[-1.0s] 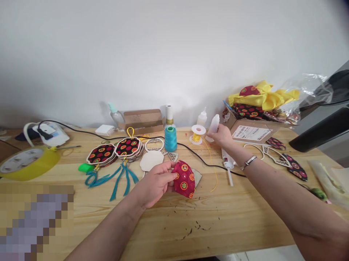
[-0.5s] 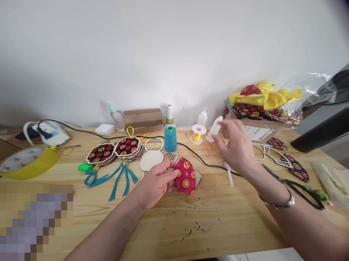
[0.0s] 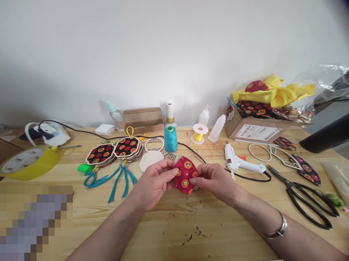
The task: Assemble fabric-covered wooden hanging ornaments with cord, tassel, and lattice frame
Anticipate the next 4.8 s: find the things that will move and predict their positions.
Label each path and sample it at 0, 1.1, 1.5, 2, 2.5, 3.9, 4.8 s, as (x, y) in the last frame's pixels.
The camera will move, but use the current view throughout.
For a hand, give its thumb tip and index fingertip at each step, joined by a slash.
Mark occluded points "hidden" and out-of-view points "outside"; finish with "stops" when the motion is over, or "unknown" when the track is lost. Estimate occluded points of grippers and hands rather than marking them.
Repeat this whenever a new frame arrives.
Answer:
red patterned fan-shaped fabric piece: (185, 175) (192, 176) (191, 178) stops
left hand: (180, 169)/(182, 166) (180, 173)/(179, 179) (181, 176)/(178, 182) (179, 176)/(176, 182) (178, 176)/(177, 181) (175, 175)/(174, 179) (187, 182)/(190, 180)
right hand: (189, 180)/(190, 179) (199, 170)/(203, 172) (202, 172)/(204, 175) (200, 173)/(203, 176) (200, 174)/(202, 176) (198, 173)/(202, 175) (197, 170)/(194, 171)

